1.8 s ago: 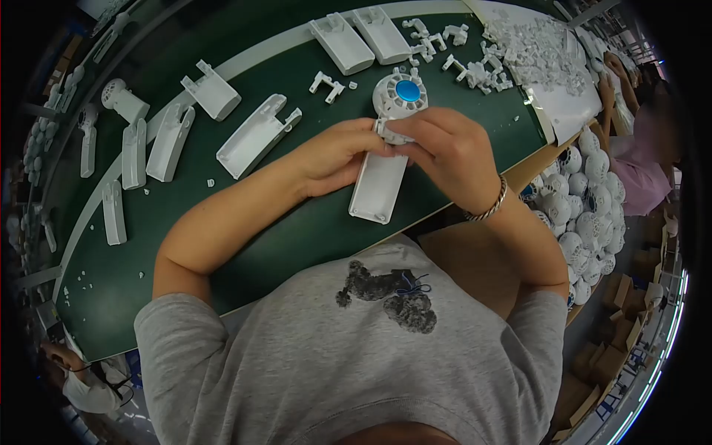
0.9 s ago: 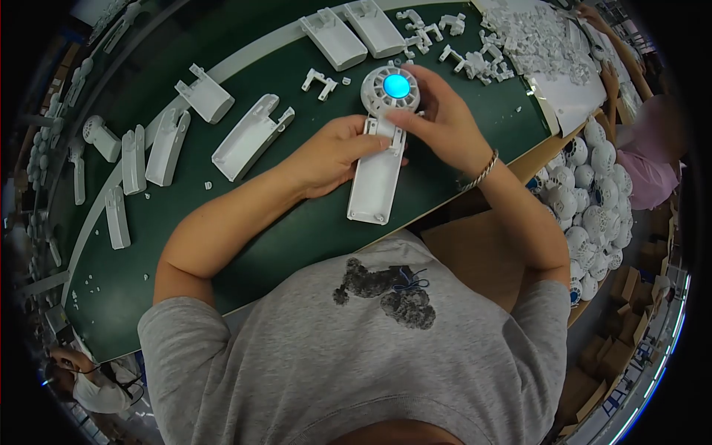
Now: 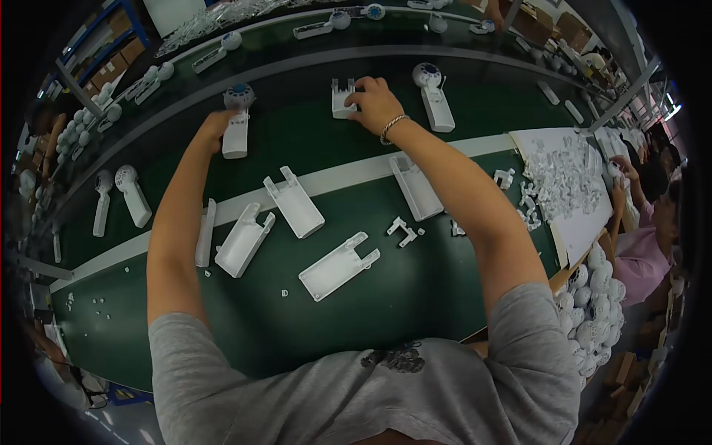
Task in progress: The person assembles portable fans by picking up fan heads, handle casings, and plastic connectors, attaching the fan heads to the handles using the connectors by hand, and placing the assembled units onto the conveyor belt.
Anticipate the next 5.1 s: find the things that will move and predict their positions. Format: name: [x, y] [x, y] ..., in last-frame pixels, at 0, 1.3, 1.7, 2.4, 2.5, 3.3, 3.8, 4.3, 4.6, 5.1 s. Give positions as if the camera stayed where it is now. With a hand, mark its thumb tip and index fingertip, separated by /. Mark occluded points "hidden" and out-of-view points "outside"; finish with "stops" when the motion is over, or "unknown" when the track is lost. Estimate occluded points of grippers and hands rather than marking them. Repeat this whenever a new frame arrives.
white fan head with blue cap: [238, 97] [396, 238] [396, 238] [396, 238] [396, 238] [396, 238] hidden hidden hidden hidden
white handle casing: [236, 136] [350, 257] [350, 257] [350, 257] [350, 257] [350, 257] hidden hidden hidden hidden
white handle casing: [344, 100] [505, 272] [479, 282] [443, 309] [442, 309] [425, 314] [156, 235] [148, 261] stops
white fan head with blue cap: hidden hidden [565, 259] [488, 250] [485, 252] [491, 256] [511, 247] [528, 227] [573, 180] [592, 169]
white handle casing: hidden hidden hidden hidden hidden hidden hidden [504, 96] [504, 96] [460, 86]
left hand: [237, 109]/[242, 115] [480, 241]/[487, 247] [470, 250]/[473, 248] [464, 285]/[461, 283] [465, 288]/[459, 285] [454, 306]/[457, 283] [158, 209]/[147, 193] [126, 178]/[120, 177] [422, 67]/[396, 71] [463, 86]/[433, 75]
right hand: [354, 115]/[351, 104] [582, 278]/[590, 265] [571, 268]/[567, 232] [490, 256]/[477, 230] [487, 262]/[474, 231] [507, 250]/[487, 247] [528, 247]/[506, 224] [545, 222]/[524, 210] [590, 181]/[573, 168] [607, 172]/[594, 160]

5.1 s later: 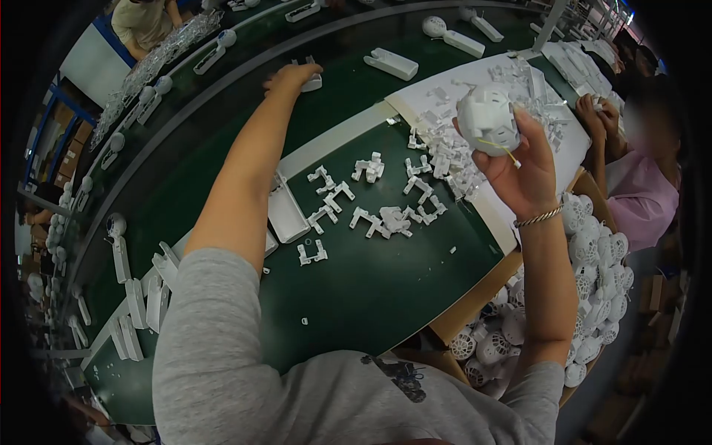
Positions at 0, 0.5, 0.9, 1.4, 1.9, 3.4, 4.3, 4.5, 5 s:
white fan head with blue cap: [489, 118] [301, 307] [237, 364] [232, 384] [263, 373] [236, 350] [222, 352] [223, 355] [224, 358]
white handle casing: [308, 76] [271, 280] [273, 340] [263, 366] [262, 375] [257, 367] [254, 369] [254, 372] [252, 376]
small white plastic connector: hidden hidden hidden hidden hidden [338, 267] [289, 340] [264, 338] [267, 339]
left hand: [319, 72]/[289, 74] [274, 312]/[282, 258] [272, 377]/[274, 313] [265, 383]/[272, 346] [282, 358]/[285, 350] [268, 318]/[274, 318] [266, 321]/[275, 320] [267, 327]/[275, 323] [261, 328]/[277, 322]
right hand: [523, 111]/[491, 100] [383, 228]/[358, 223] [296, 304]/[294, 278] [286, 330]/[285, 305] [287, 356]/[286, 316] [361, 283]/[351, 272] [291, 350]/[285, 336] [271, 348]/[265, 336] [279, 351]/[273, 341]

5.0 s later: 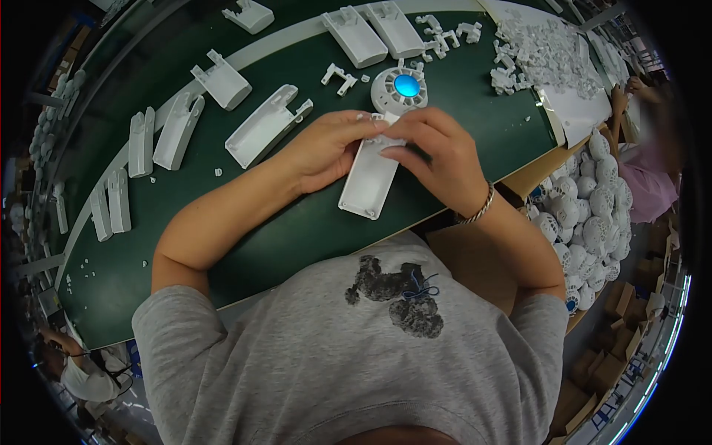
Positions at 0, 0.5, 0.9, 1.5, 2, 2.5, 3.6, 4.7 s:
white fan head with blue cap: [399, 92] [435, 116] [154, 9] [104, 84] [84, 79] hidden hidden hidden
white handle casing: [370, 175] [378, 195] [146, 112] [116, 108] [91, 105] hidden hidden hidden
small white plastic connector: [384, 136] [395, 159] [226, 55] [116, 97] hidden hidden hidden hidden
white handle casing: [249, 16] [249, 16] [249, 16] [165, 64] [282, 10] [466, 124] [388, 148] [381, 182]
white fan head with blue cap: hidden hidden hidden hidden hidden [573, 207] [490, 106] [443, 123]
left hand: [378, 122]/[389, 125] [394, 167]/[399, 150] [200, 45]/[220, 41] [106, 93]/[111, 98] [217, 16]/[263, 32] [464, 91]/[473, 110] [405, 123]/[416, 125] [420, 150]/[420, 153]
right hand: [394, 155]/[398, 134] [408, 144]/[429, 81] [318, 42]/outside [190, 63]/[183, 63] [313, 46]/[309, 37] [573, 168]/[579, 156] [475, 139]/[496, 91] [444, 150]/[445, 117]

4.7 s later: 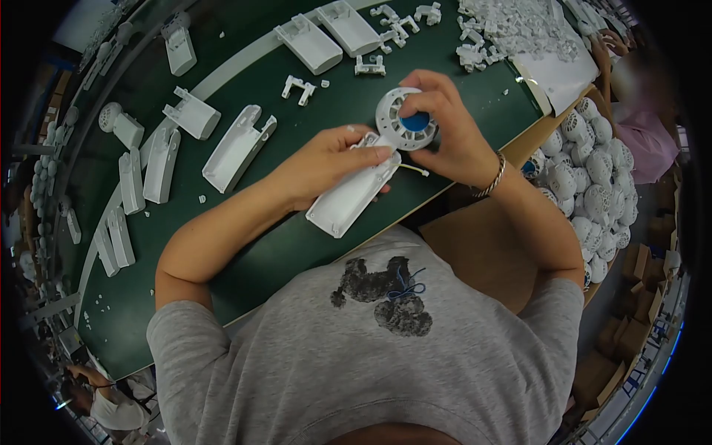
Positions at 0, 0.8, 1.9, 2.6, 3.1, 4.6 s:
white handle casing: [352, 191] [332, 169] [336, 176] [339, 171] [309, 165] [114, 87]
white fan head with blue cap: [407, 118] [363, 82] [328, 92] [338, 86] [344, 62] [111, 62]
small white plastic connector: hidden [397, 22] [346, 130] [354, 125] [336, 124] hidden
left hand: [385, 151]/[390, 153] [353, 122]/[363, 124] [335, 109]/[362, 113] [351, 128]/[366, 125] [337, 123]/[352, 112] [200, 12]/[236, 25]
right hand: [415, 145]/[404, 112] [399, 16]/[405, 14] [357, 132]/[347, 115] [374, 99]/[388, 62] [389, 84]/[383, 64] [353, 42]/[344, 27]

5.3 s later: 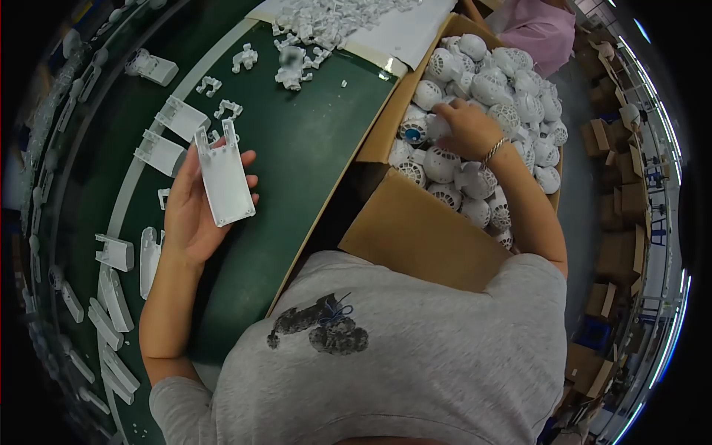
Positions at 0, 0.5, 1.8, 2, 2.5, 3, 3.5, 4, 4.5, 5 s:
white handle casing: [226, 178] [225, 218] [237, 266] [231, 268] [227, 250] [235, 250] [233, 253] [238, 255] [252, 251] [179, 249]
white fan head with blue cap: [442, 126] [293, 148] [234, 196] [235, 188] [209, 175] [210, 178] [208, 182] [211, 181] [238, 173] [153, 162]
small white plastic connector: [228, 109] [228, 109] [228, 109] [228, 109] [235, 100] [234, 189] [234, 209] [241, 210] [258, 208] [194, 187]
left hand: [188, 150]/[232, 139] [210, 186]/[243, 173] [248, 228]/[255, 225] [239, 214]/[252, 217] [215, 193]/[241, 190] [217, 200]/[242, 192] [213, 196]/[239, 192] [220, 198]/[239, 199] [248, 214]/[260, 210] [179, 199]/[189, 182]
right hand: [441, 140]/[438, 110] [318, 88]/[281, 126] [218, 201]/[222, 192] [199, 172]/[206, 164] [236, 115]/[239, 101] [250, 197]/[220, 193] [252, 214]/[224, 207] [253, 214]/[244, 206] [235, 185]/[232, 145] [231, 163]/[222, 126]

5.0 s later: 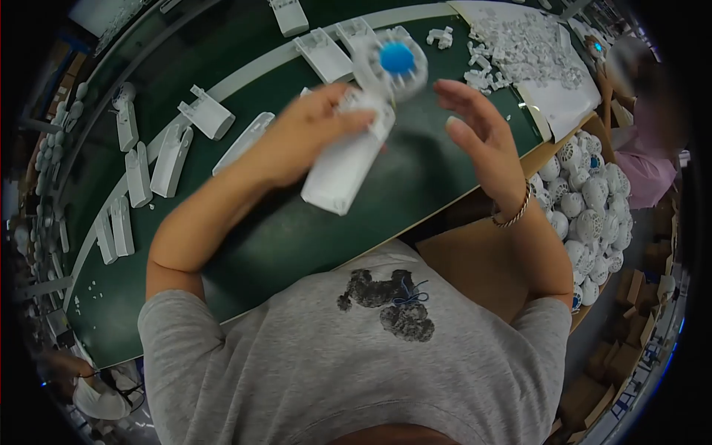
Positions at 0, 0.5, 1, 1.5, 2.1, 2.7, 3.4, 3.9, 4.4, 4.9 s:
white handle casing: [345, 159] [196, 58] [159, 74] [159, 74] hidden hidden hidden hidden hidden hidden
white fan head with blue cap: [390, 66] [191, 26] [157, 45] [157, 45] hidden hidden hidden hidden hidden hidden
white handle casing: [324, 55] [324, 55] [329, 56] [349, 136] [402, 133] [400, 136] [378, 151] [368, 190] [369, 202] [353, 195]
white fan head with blue cap: hidden hidden hidden hidden hidden [545, 162] [502, 120] [459, 117] [430, 131] [396, 117]
left hand: [372, 115]/[377, 108] [193, 34]/[195, 40] [225, 26]/[240, 24] [339, 101]/[377, 110] [424, 101]/[439, 115] [418, 106]/[435, 119] [388, 116]/[405, 120] [387, 164]/[399, 161] [392, 182]/[399, 182] [383, 142]/[388, 153]
right hand: [443, 125]/[443, 88] [369, 80]/[359, 66] [355, 81]/[346, 71] [485, 118]/[488, 97] [542, 173]/[551, 159] [540, 172]/[551, 152] [544, 110]/[483, 81] [480, 113]/[439, 76] [435, 131]/[408, 103] [394, 198]/[393, 178]

